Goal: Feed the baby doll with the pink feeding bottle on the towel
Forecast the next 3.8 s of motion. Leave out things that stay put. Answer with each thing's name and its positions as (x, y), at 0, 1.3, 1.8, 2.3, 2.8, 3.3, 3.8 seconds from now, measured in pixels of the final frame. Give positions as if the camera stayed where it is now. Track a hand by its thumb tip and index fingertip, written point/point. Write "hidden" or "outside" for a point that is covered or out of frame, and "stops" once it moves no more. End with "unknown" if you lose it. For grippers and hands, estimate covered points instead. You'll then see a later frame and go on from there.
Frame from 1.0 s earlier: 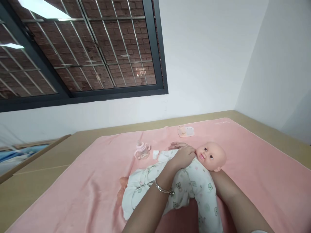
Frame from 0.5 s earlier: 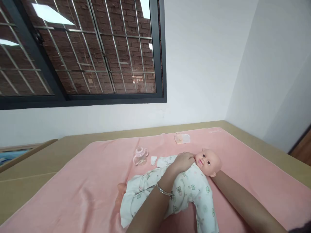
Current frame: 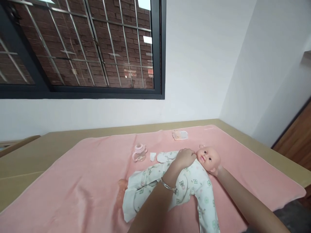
pink feeding bottle with handles: (139, 153) (139, 153) (138, 155) (167, 139) (190, 144) stops
left hand: (197, 159)/(195, 155) (206, 167)/(201, 161) unknown
right hand: (205, 152)/(202, 148) (182, 137)/(180, 137) (137, 152)/(134, 148) (168, 138)/(165, 135) (193, 143)/(191, 140) (188, 130)/(190, 130) unknown

